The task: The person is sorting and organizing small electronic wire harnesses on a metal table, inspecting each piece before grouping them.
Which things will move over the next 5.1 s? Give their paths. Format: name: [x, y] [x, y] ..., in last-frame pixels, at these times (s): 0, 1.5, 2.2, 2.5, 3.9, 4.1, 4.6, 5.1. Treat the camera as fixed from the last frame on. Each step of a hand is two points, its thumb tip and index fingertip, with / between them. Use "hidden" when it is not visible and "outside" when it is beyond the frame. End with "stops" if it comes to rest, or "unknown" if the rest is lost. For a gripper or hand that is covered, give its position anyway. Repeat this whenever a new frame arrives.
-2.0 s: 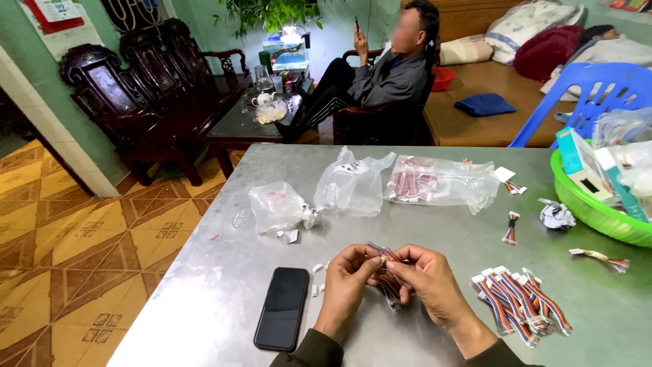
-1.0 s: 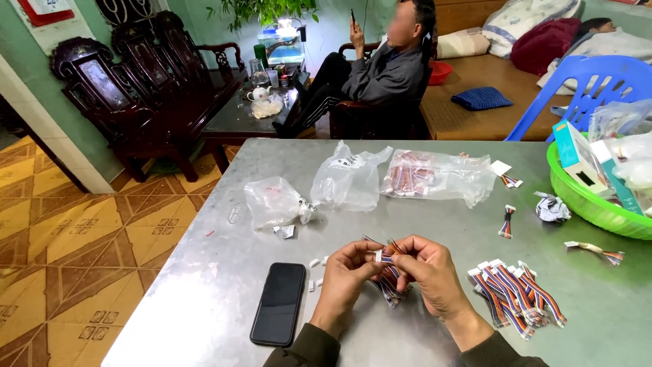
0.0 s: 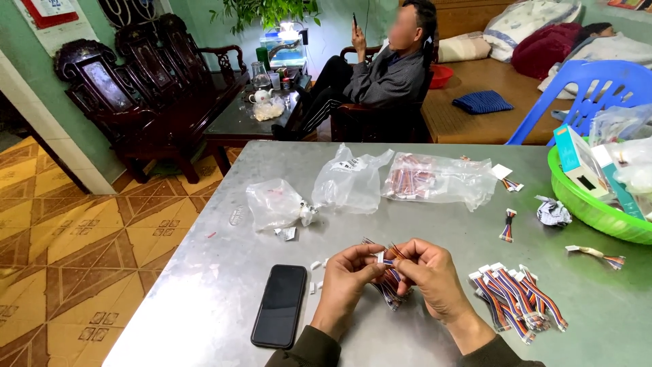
right hand: [392, 260]/[398, 266] [390, 257]/[388, 262] [388, 258]/[385, 262] [387, 258]/[387, 264] [383, 263]/[383, 265] [384, 262]/[383, 266] stops

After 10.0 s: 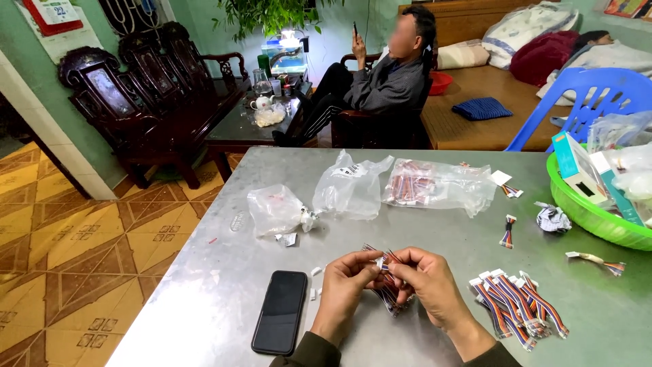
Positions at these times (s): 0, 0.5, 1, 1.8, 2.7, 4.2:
right hand: [390, 266]/[387, 271] [398, 251]/[385, 265] [384, 269]/[381, 269] [385, 268]/[385, 274] [387, 265]/[386, 270] [394, 265]/[388, 266]

